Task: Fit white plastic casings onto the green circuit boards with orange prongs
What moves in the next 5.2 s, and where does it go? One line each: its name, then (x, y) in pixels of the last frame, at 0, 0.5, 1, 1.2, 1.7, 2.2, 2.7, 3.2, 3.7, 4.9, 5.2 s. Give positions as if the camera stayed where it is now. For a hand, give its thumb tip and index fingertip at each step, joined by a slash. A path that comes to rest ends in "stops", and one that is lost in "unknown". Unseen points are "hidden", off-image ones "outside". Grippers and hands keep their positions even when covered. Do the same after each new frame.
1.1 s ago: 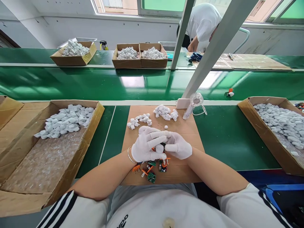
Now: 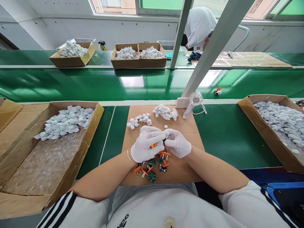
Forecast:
green circuit board with orange plug: (159, 144) (170, 149) (168, 146) (168, 146) (152, 145) (141, 86) (133, 94) stops
white plastic casing: hidden (160, 144) (161, 148) (157, 140) (148, 116) (136, 89) (58, 91) stops
left hand: (164, 147)/(169, 137) (167, 150)/(166, 139) (168, 156)/(165, 150) (168, 154)/(164, 151) (165, 146)/(162, 143) (139, 94)/(137, 94) (142, 117)/(147, 111) (152, 123)/(151, 119) (152, 121)/(154, 117) (155, 127)/(157, 123) (150, 129)/(159, 125)
right hand: (165, 143)/(164, 138) (163, 141)/(160, 140) (163, 155)/(161, 150) (161, 155)/(165, 151) (170, 135)/(164, 130) (166, 126)/(161, 124) (162, 127)/(161, 125) (163, 128)/(162, 126) (162, 126)/(161, 124) (165, 123)/(165, 118) (165, 125)/(165, 120)

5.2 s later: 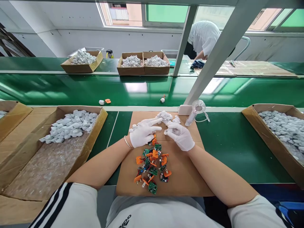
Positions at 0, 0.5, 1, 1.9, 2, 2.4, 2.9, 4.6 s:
green circuit board with orange plug: (153, 140) (162, 139) (164, 136) (167, 133) (168, 132) (166, 146) (166, 149) (184, 167)
left hand: (152, 136)/(162, 133) (156, 133)/(155, 129) (161, 137)/(155, 135) (152, 131)/(160, 123) (150, 126)/(159, 120) (168, 151)/(174, 140) (166, 154)/(171, 139) (187, 177)/(184, 158)
right hand: (168, 133)/(168, 128) (169, 131)/(169, 130) (167, 139)/(165, 135) (171, 131)/(169, 134) (172, 129)/(171, 134) (167, 145)/(166, 148) (168, 143)/(160, 144) (177, 137)/(176, 128)

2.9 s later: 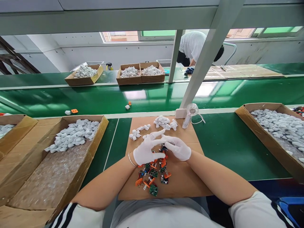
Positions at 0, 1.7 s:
green circuit board with orange plug: (163, 149) (184, 166)
left hand: (164, 155)/(168, 140) (183, 173)/(180, 157)
right hand: (165, 144)/(158, 146) (173, 138)/(172, 130)

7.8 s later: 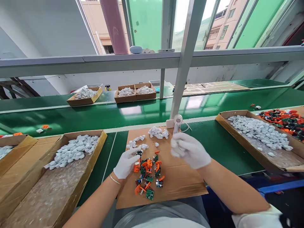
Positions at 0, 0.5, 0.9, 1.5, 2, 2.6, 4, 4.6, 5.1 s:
green circuit board with orange plug: (139, 156) (150, 143) (152, 144) (153, 146) (154, 148) (156, 154) stops
left hand: (141, 154)/(142, 149) (152, 144)/(151, 139) (153, 146)/(153, 140) (154, 148)/(154, 141) (156, 151)/(156, 144) (158, 159)/(159, 151) (158, 156)/(158, 148) (158, 155)/(159, 148) (157, 153)/(159, 148)
right hand: (169, 137)/(164, 135) (156, 142)/(155, 138) (155, 146)/(156, 142) (156, 146)/(156, 141) (156, 146)/(156, 148) (157, 159)/(156, 149) (156, 154)/(154, 148) (155, 154)/(155, 149) (157, 150)/(156, 148)

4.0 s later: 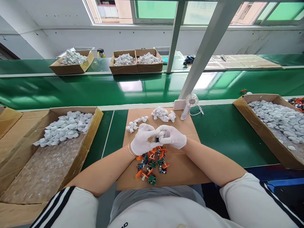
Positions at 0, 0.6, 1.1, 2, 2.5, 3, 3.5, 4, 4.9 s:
green circuit board with orange plug: (157, 139) (157, 139) (157, 139) (154, 141) (154, 142) (159, 139) (161, 145) (160, 144) (162, 142)
left hand: (162, 143)/(162, 133) (161, 141)/(163, 133) (160, 139)/(164, 134) (160, 142)/(162, 136) (162, 141)/(162, 141) (162, 140)/(159, 135) (164, 151)/(162, 136) (161, 143)/(162, 133) (160, 140)/(163, 133)
right hand: (160, 142)/(157, 134) (158, 141)/(159, 135) (161, 138)/(160, 133) (157, 143)/(159, 141) (155, 147)/(157, 143) (156, 146)/(156, 142) (161, 143)/(158, 138) (159, 141)/(162, 136) (161, 137)/(164, 135)

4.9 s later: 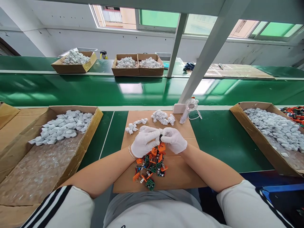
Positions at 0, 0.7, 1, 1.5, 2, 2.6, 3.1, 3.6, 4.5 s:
left hand: (160, 142)/(164, 135) (162, 143)/(159, 136) (162, 143)/(159, 132) (161, 143)/(162, 134) (161, 145)/(162, 140) (161, 148)/(160, 149) (162, 151)/(161, 150) (160, 147)/(162, 146) (162, 145)/(160, 136)
right hand: (161, 140)/(164, 137) (160, 139)/(160, 138) (158, 137)/(154, 135) (157, 144)/(156, 141) (158, 149)/(159, 147) (154, 156)/(161, 151) (156, 159)/(163, 151) (155, 152)/(159, 150) (162, 142)/(163, 139)

